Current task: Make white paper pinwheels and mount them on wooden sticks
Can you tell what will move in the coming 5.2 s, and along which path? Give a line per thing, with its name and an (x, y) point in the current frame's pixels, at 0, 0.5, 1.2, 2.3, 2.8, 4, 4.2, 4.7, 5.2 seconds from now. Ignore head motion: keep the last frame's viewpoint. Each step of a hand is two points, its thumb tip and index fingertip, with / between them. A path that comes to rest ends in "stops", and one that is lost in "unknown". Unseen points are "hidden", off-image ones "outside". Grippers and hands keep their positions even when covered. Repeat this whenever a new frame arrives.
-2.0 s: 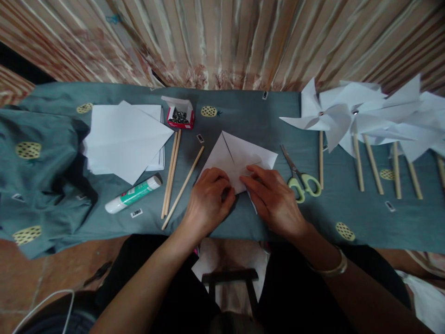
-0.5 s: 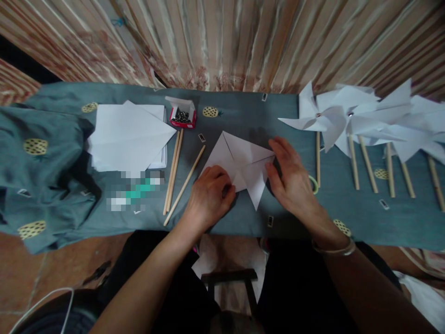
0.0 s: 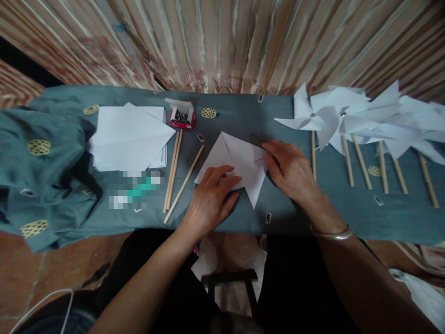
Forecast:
white paper pinwheel: (236, 168) (225, 181) (223, 185) (219, 181) stops
left hand: (236, 192)/(241, 180) (209, 193)/(222, 186) (233, 213)/(233, 211) (228, 214)/(234, 201) (227, 211)/(232, 202) (229, 211)/(231, 203) (229, 211)/(233, 202) (231, 216)/(237, 206) (230, 210)/(237, 202)
right hand: (266, 157)/(259, 147) (266, 188)/(254, 182) (267, 197)/(249, 189) (234, 188)/(234, 191) (232, 186)/(232, 190) (231, 187)/(223, 188) (231, 187)/(227, 188) stops

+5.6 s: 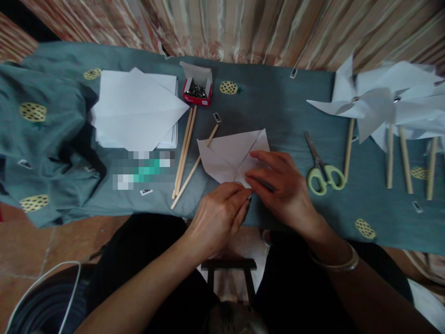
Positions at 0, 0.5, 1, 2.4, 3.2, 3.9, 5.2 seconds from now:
left hand: (248, 202)/(255, 193) (248, 201)/(255, 193) (247, 201)/(254, 194) (243, 198)/(250, 187) (239, 197)/(248, 185) (242, 196)/(248, 188) (246, 194)/(249, 185)
right hand: (251, 176)/(245, 179) (251, 177)/(244, 179) (250, 179)/(236, 178) (264, 148)/(271, 123) (263, 147)/(263, 147) (260, 167)/(249, 168) (258, 173)/(248, 172)

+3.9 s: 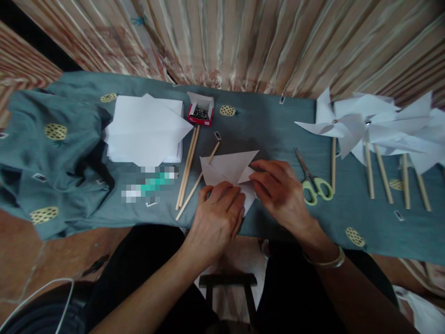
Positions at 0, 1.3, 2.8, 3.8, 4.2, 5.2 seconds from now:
left hand: (242, 207)/(247, 199) (245, 205)/(247, 197) (229, 202)/(243, 193) (232, 201)/(244, 194) (235, 201)/(243, 195) (206, 175)/(215, 164)
right hand: (257, 180)/(248, 181) (256, 185)/(247, 184) (240, 179)/(246, 155) (241, 181)/(250, 154) (254, 188)/(251, 173) (267, 159)/(264, 140)

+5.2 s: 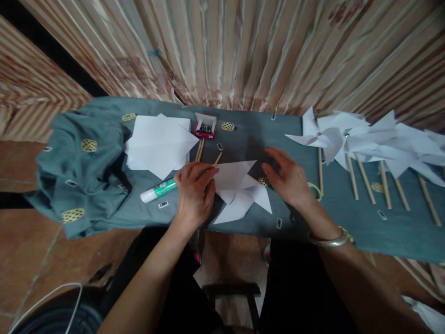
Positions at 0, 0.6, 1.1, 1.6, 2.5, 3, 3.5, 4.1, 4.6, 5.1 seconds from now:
white paper pinwheel: (236, 190) (234, 197) (233, 202) (233, 202) (245, 207) stops
left hand: (212, 179)/(219, 171) (210, 174)/(211, 160) (212, 170)/(215, 159) (215, 172)/(218, 160) (251, 231)/(251, 214) (252, 235)/(249, 215) (253, 234)/(249, 216) (253, 235)/(248, 215) (253, 235)/(249, 215) (254, 234)/(250, 210)
right hand: (263, 166)/(260, 150) (258, 176)/(254, 178) (242, 181)/(240, 169) (233, 181)/(233, 175) (250, 184)/(243, 186) (257, 193)/(251, 199) (254, 201)/(250, 203) (252, 202)/(241, 206) (252, 202)/(237, 207) (253, 202)/(244, 210)

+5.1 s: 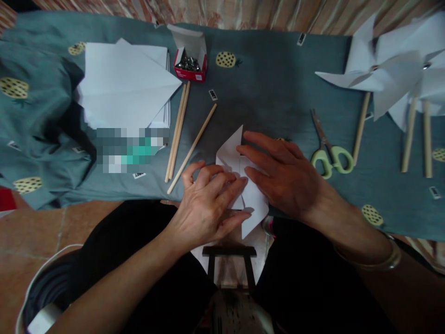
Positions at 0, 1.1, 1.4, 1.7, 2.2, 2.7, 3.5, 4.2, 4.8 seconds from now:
left hand: (250, 212)/(247, 182) (252, 210)/(247, 184) (250, 213)/(246, 186) (249, 213)/(245, 187) stops
right hand: (251, 173)/(240, 183) (241, 170)/(243, 150) (241, 170)/(242, 150) (241, 170)/(243, 149) (242, 169)/(242, 148) (241, 165)/(244, 151) (243, 175)/(243, 141) (257, 164)/(245, 163) (263, 164)/(243, 163)

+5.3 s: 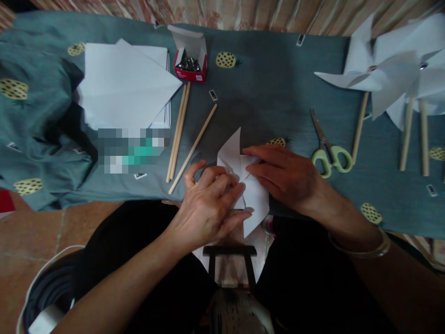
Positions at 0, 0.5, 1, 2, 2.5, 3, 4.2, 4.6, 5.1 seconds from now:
right hand: (254, 173)/(245, 177) (253, 176)/(242, 179) (252, 177)/(244, 179) (252, 176)/(244, 178) (252, 171)/(243, 173) (256, 168)/(245, 170) (254, 167)/(242, 168) (254, 168)/(241, 167) (252, 169)/(238, 169)

